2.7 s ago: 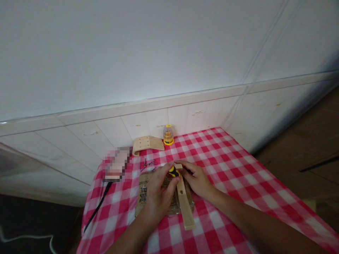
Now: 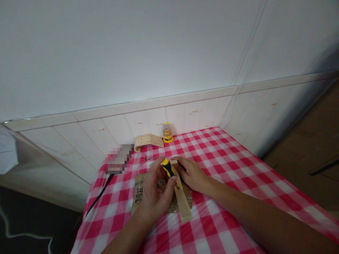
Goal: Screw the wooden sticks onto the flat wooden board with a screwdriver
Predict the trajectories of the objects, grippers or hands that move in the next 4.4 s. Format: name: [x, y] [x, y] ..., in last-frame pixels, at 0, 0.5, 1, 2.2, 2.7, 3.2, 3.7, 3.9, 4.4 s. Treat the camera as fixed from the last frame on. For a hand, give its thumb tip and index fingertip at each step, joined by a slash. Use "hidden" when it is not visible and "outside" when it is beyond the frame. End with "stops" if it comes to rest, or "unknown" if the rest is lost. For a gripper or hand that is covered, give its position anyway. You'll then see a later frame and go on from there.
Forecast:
yellow and black screwdriver: [169, 170] [171, 172] [170, 171] [163, 164] [166, 163] [168, 165] stops
left hand: [172, 174]/[164, 154] [175, 176]/[166, 162] [172, 176]/[166, 160] [165, 166]/[156, 154] [168, 167]/[158, 151] [171, 168]/[163, 155] [169, 168]/[163, 153] stops

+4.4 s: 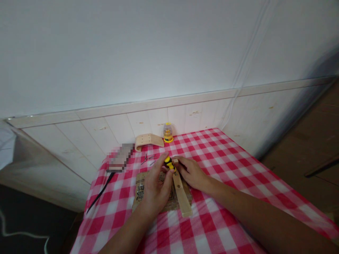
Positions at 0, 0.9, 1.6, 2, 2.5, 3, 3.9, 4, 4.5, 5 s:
yellow and black screwdriver: [170, 164] [169, 169] [172, 171] [170, 170] [170, 169] [165, 163] [170, 164] stops
left hand: [171, 168]/[167, 152] [172, 173]/[164, 156] [174, 175]/[169, 158] [173, 175]/[165, 156] [172, 175]/[167, 158] [169, 166]/[158, 154] [170, 168]/[165, 152] stops

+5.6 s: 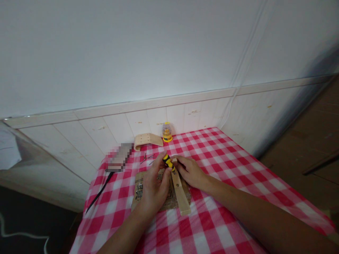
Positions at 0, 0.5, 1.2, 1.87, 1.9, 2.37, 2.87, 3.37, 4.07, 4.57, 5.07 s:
left hand: [168, 167]/[164, 152] [169, 172]/[159, 155] [172, 173]/[163, 160] [170, 173]/[166, 157] [170, 173]/[165, 157] [168, 173]/[164, 155] [172, 174]/[167, 157] [169, 168]/[160, 153] [171, 168]/[164, 156] [170, 167]/[163, 153] [169, 167]/[161, 150]

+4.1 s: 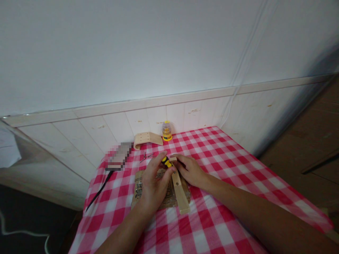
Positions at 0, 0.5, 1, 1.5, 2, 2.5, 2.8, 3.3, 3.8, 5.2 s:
left hand: [171, 167]/[164, 154] [169, 166]/[163, 152] [169, 166]/[161, 148] [168, 166]/[161, 148] [170, 170]/[160, 152] [176, 172]/[167, 158] [174, 172]/[168, 160] [173, 173]/[168, 159] [172, 173]/[168, 157] [170, 166]/[160, 148]

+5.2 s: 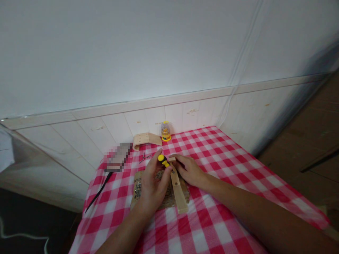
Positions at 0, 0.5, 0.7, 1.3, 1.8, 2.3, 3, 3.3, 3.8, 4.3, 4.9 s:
yellow and black screwdriver: [165, 162] [168, 162] [168, 163] [168, 162] [169, 162] [169, 163] [168, 163] [164, 165] [168, 168] stops
left hand: [169, 166]/[159, 148] [169, 167]/[164, 152] [169, 168]/[165, 154] [170, 167]/[164, 151] [170, 167]/[167, 153] [172, 166]/[167, 153] [170, 166]/[166, 152] [168, 170]/[158, 152] [172, 172]/[165, 157] [173, 172]/[168, 156] [170, 172]/[165, 154]

